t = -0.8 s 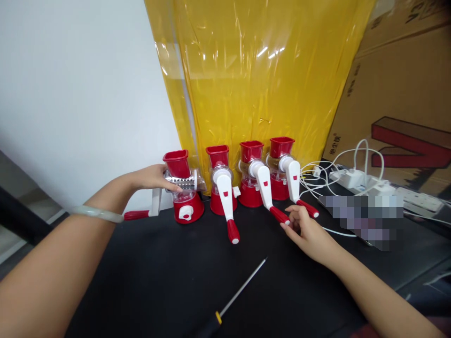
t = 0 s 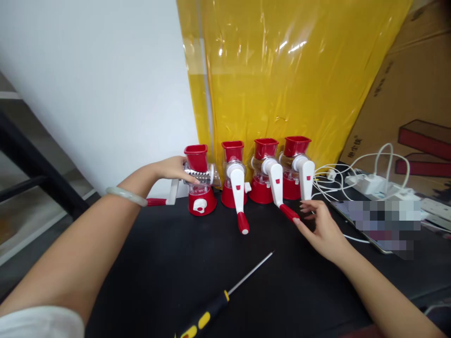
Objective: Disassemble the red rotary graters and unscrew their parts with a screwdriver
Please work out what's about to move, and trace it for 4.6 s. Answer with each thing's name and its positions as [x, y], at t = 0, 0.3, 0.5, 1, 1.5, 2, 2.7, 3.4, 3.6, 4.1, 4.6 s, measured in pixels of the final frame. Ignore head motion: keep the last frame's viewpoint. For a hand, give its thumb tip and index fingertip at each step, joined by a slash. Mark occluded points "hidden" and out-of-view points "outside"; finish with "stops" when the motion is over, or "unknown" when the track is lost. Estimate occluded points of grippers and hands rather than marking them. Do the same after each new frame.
red grater base with white knob: [202, 202] [199, 208] [196, 219] [193, 254] [193, 250] [193, 242] [195, 236] [192, 239] [192, 242] [190, 244] [191, 246]
clear plastic grater housing: [200, 180] [197, 184] [195, 191] [187, 221] [191, 209] [189, 195] [189, 193] [187, 197] [185, 198] [182, 200] [182, 204]
red food pusher: [197, 157] [193, 160] [194, 167] [186, 186] [185, 166] [262, 181] [260, 217] stops
white crank handle with red grip: [173, 192] [168, 199] [165, 208] [152, 241] [154, 242] [156, 243] [161, 241] [153, 220] [153, 221] [150, 216] [91, 222]
perforated metal grating drum: [199, 177] [195, 180] [195, 186] [190, 214] [194, 207] [193, 200] [193, 196] [189, 200] [188, 201] stops
left hand: [197, 182]/[202, 168] [194, 188]/[200, 174] [192, 196]/[201, 180] [189, 229]/[200, 203] [190, 228]/[199, 202] [192, 216]/[193, 195] [179, 214]/[168, 193] [163, 214]/[168, 191] [161, 213]/[166, 191] [162, 202]/[166, 201] [73, 190]/[92, 193]
right hand: [296, 220]/[302, 203] [293, 221]/[297, 202] [274, 218]/[271, 201] [191, 189]/[194, 183] [193, 166]/[210, 167] [266, 185]/[276, 189] [259, 219]/[263, 216] [221, 201]/[223, 187] [199, 197]/[209, 191] [192, 210]/[189, 203] [196, 205]/[195, 199]

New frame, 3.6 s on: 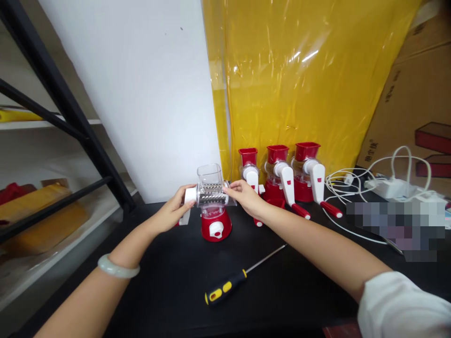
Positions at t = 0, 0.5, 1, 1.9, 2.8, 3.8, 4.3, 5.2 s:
white crank handle with red grip: [186, 208] [184, 205] [147, 206] [166, 232] [172, 236] [173, 245] [171, 218] [190, 237]
perforated metal grating drum: [213, 193] [212, 194] [213, 195] [238, 192] [261, 195] [272, 224] [282, 233] [327, 240]
left hand: [193, 202]/[196, 186] [194, 194]/[196, 194] [140, 182]/[149, 185] [176, 197]/[189, 208] [179, 199]/[196, 214] [196, 242]/[192, 224] [182, 230]/[186, 219] [201, 251]/[201, 239]
right hand: [222, 190]/[228, 187] [217, 199]/[214, 195] [219, 196]/[218, 192] [246, 183]/[242, 191] [271, 185]/[268, 187] [281, 211]/[272, 212] [291, 221]/[285, 223] [339, 233]/[334, 237]

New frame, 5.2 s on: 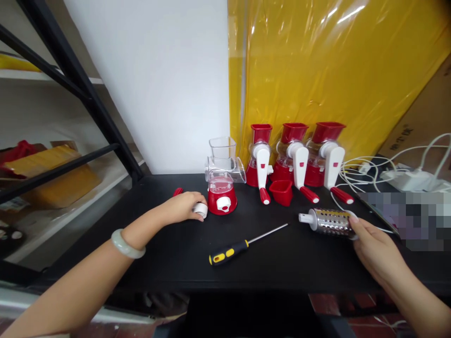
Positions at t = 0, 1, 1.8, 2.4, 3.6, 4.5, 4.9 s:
clear plastic grater housing: [223, 165] [223, 165] [218, 170] [218, 172] [217, 173] [217, 167] [218, 164]
white crank handle with red grip: [195, 207] [174, 203] stops
perforated metal grating drum: [331, 223] [314, 217] stops
left hand: [206, 220]/[206, 210] [206, 201]/[204, 175] [219, 202]/[221, 184] [221, 202]/[217, 189] [217, 198]/[204, 202] [217, 199]/[205, 197] [217, 199]/[205, 197]
right hand: [347, 217]/[340, 220] [327, 199]/[334, 184] [206, 153]/[209, 142] [205, 149]/[210, 142] [205, 152]/[210, 144] [216, 157]/[201, 148] [220, 152]/[206, 141]

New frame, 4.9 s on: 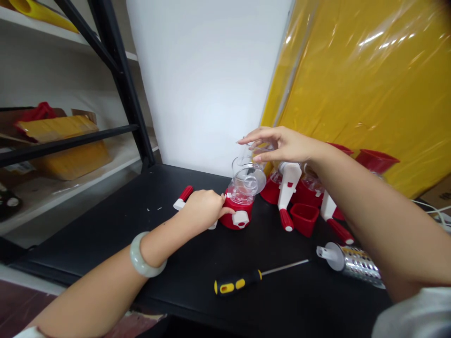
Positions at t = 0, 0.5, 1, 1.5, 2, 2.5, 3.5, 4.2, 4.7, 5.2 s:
red grater base with white knob: [237, 213] [236, 211] [238, 209] [229, 199] [224, 194] [225, 194] [206, 177] [180, 168] [177, 170] [166, 168]
clear plastic grater housing: [248, 173] [254, 171] [277, 172] [272, 200] [262, 214] [260, 218] stops
left hand: [233, 211]/[219, 203] [234, 211]/[218, 206] [242, 215]/[233, 181] [233, 199]/[220, 172] [228, 193]/[215, 170] [229, 193]/[216, 170] [210, 175]/[205, 157] [176, 165]/[182, 154] [181, 171]/[174, 151] unknown
right hand: [255, 160]/[239, 144] [264, 158]/[247, 139] [294, 152]/[274, 128] [286, 178]/[265, 157] [267, 204]/[249, 186] [265, 217]/[249, 198] [283, 231]/[266, 193] [296, 229]/[283, 195] [289, 224]/[277, 193] [296, 232]/[283, 199]

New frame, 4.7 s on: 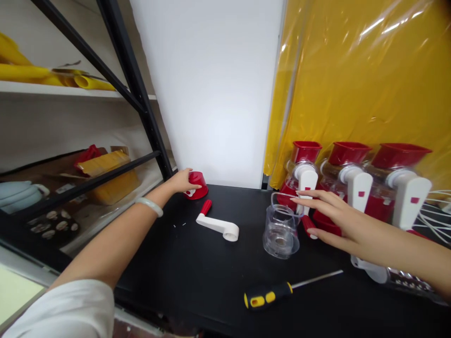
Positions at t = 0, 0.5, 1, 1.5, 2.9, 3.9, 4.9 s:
red grater base with white knob: [196, 186] [187, 185] [178, 184] stops
white crank handle with red grip: [216, 224] [216, 224] [220, 228] [224, 217] [233, 262] [206, 243] [217, 253]
small white plastic cover: hidden hidden hidden hidden [246, 262] [234, 269] [238, 267]
small red locking clip: hidden hidden hidden [227, 201] hidden [215, 221] hidden
right hand: [312, 229]/[294, 199] [321, 237]/[301, 204] [313, 240]/[293, 208] [310, 251]/[291, 234] [249, 242]/[249, 256] [229, 249]/[230, 244] [230, 240]/[234, 239]

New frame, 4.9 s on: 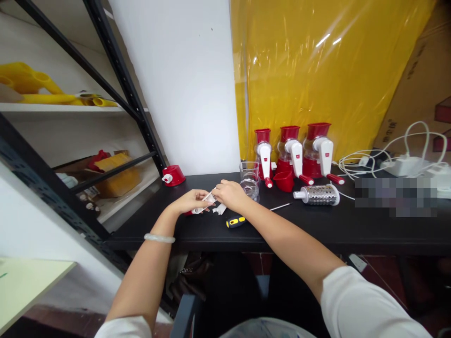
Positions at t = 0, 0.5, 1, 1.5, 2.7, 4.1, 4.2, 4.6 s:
white crank handle with red grip: [205, 200] [205, 204] [207, 201] [207, 198] [209, 202] [174, 189] stops
left hand: [214, 204]/[213, 202] [212, 210]/[212, 205] [214, 207]/[215, 203] [212, 206]/[216, 193] [211, 194]/[214, 198] [179, 190]/[171, 195] [180, 191]/[171, 190] [171, 201]/[175, 197]
right hand: [214, 196]/[217, 197] [214, 200]/[218, 202] [217, 199]/[218, 200] [217, 192]/[215, 182] [220, 193]/[216, 191] [217, 193]/[213, 189] stops

